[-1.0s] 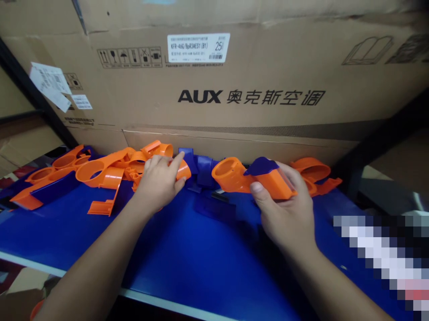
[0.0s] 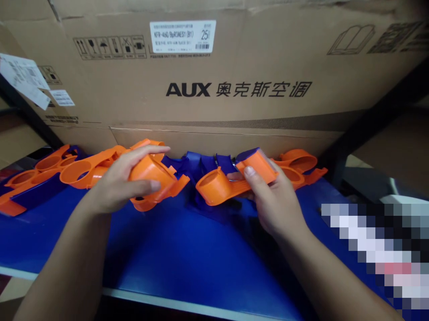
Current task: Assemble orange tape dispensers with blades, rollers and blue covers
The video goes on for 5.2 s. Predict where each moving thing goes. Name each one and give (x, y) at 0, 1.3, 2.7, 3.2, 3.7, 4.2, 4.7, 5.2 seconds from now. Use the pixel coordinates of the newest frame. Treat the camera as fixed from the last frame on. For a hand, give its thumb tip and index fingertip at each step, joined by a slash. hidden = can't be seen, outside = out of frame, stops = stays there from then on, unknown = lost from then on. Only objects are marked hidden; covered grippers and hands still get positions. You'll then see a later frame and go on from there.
orange tape dispenser with blue side cap: (236, 181) (218, 183) (233, 194) (237, 192) (243, 189) (215, 222) (223, 223) (220, 218)
small orange ring frame: (156, 178) (177, 173) (174, 173) (158, 185) stops
blue curved plastic cover: (206, 204) (206, 204) (206, 204) (199, 191) (191, 176) (204, 178) (203, 189) (207, 198)
left hand: (158, 181)/(165, 149) (159, 154)/(175, 161) (180, 178)/(173, 154) (203, 203)/(190, 180) (188, 177)/(187, 168) (200, 187)/(201, 166) (191, 210)/(204, 169) (202, 213)/(210, 182)
right hand: (243, 165)/(241, 160) (245, 160)/(221, 169) (254, 186)/(234, 174) unknown

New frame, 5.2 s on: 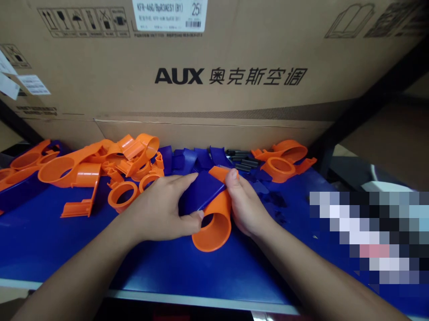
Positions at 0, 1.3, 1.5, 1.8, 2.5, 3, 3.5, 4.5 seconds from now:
orange tape dispenser with blue side cap: (214, 212) (215, 213) (214, 214) (214, 215) (214, 213) (225, 192) (214, 205) (214, 216)
blue curved plastic cover: (201, 193) (201, 194) (200, 192) (200, 193) (200, 192) (200, 198) (190, 203) (192, 205)
left hand: (196, 207)/(203, 175) (194, 206)/(201, 179) (193, 205)/(203, 180) (195, 208)/(206, 183) (195, 208)/(207, 193) (195, 214)/(204, 174) (199, 216)/(211, 186) (205, 209)/(197, 201)
right hand: (231, 167)/(209, 175) (227, 167)/(210, 175) (230, 166)/(208, 175) (227, 168)/(206, 175) (228, 168)/(210, 176) (214, 222)/(218, 177) (200, 236)/(209, 196) (199, 249)/(202, 210)

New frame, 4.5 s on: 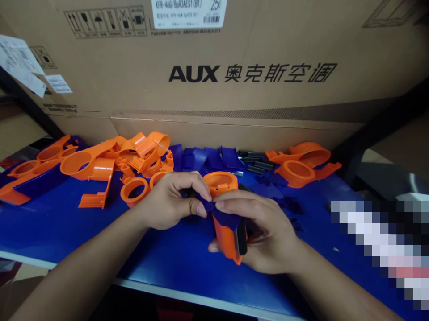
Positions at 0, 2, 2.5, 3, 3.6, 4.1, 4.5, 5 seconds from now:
orange tape dispenser with blue side cap: (225, 218) (249, 200) (31, 217) (41, 208) (41, 209) (49, 203) (52, 192) hidden
blue curved plastic cover: (204, 205) (232, 212) (17, 201) (35, 195) hidden hidden hidden hidden
left hand: (217, 211)/(207, 201) (220, 210)/(243, 179) (29, 217)/(28, 185) (54, 206)/(27, 182) (13, 208)/(19, 205) (44, 214)/(32, 200) (65, 199)/(38, 190) (94, 179)/(83, 167)

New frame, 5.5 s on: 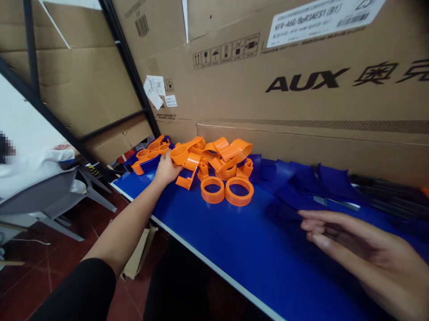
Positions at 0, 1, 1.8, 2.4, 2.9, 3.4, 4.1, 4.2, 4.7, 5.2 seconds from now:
orange tape dispenser frame: (184, 151) (303, 196) outside outside outside outside (389, 287) (376, 279) (379, 264) (374, 272)
left hand: (183, 165)/(174, 149) (262, 203)/(247, 201) (359, 206)/(363, 212) (343, 197)/(338, 197) (353, 202)/(339, 196) (375, 207)/(362, 205) (336, 208)/(319, 197) (356, 234)/(327, 214) (368, 231)/(356, 221) (349, 216)/(350, 223)
right hand: (305, 234)/(300, 214) outside/(375, 183) outside outside outside (425, 194)/outside (367, 199)/(352, 219) (360, 202)/(344, 211) (412, 217)/(359, 195) (363, 218)/(324, 211)

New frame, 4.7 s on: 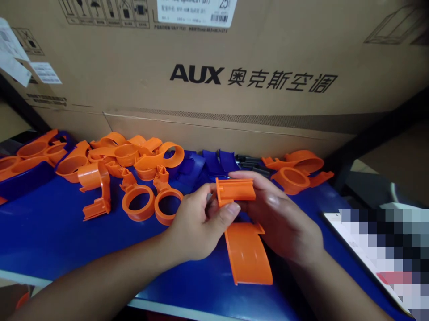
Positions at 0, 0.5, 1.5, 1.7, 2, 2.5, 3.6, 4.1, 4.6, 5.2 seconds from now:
orange tape dispenser frame: (243, 232) (237, 244) (244, 255) (243, 258) (237, 254) (232, 235) (238, 259) (235, 253) (233, 249) (233, 248)
metal cutting blade: hidden hidden (218, 196) (220, 200) (218, 196) (211, 200) (222, 203) (225, 207) (227, 213) (227, 219)
left hand: (238, 203)/(233, 194) (227, 194)/(230, 197) (225, 200)/(227, 191) (226, 205)/(225, 191) (224, 204)/(215, 183) (213, 183)/(207, 179) (216, 204)/(220, 194) (215, 206)/(229, 204) (215, 208)/(230, 207) (212, 209)/(230, 211)
right hand: (255, 186)/(233, 173) (234, 194)/(216, 192) (219, 209)/(218, 201) (217, 215)/(214, 200) (216, 215)/(213, 199) (217, 207)/(217, 188) (213, 225)/(212, 208) (212, 220)/(210, 202) (210, 217)/(213, 205) (211, 217)/(216, 206)

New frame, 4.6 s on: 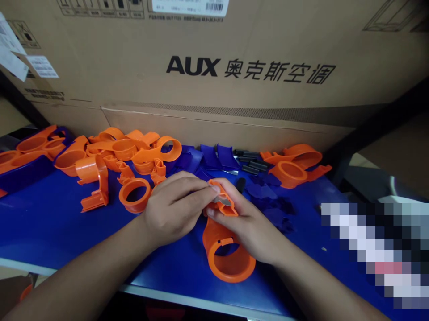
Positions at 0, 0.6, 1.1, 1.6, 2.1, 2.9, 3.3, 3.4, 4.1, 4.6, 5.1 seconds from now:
metal cutting blade: (221, 201) (220, 205) (220, 204) (202, 178) (216, 190) (224, 202) (222, 203) (223, 204) (228, 211) (225, 207) (228, 216)
left hand: (209, 197)/(223, 194) (205, 197)/(222, 197) (205, 197)/(220, 197) (200, 179)/(203, 170) (225, 204)/(221, 181) (220, 206)/(221, 198) (216, 208)/(217, 205) (215, 208)/(217, 205) (220, 220)/(219, 221) stops
right hand: (205, 206)/(209, 195) (206, 206)/(211, 196) (207, 205)/(213, 195) (209, 199)/(213, 193) (210, 200)/(213, 191) (209, 207)/(212, 197) (209, 203)/(213, 197) (210, 202)/(213, 196) (212, 202)/(215, 195) (214, 204)/(216, 194) (216, 207)/(215, 194)

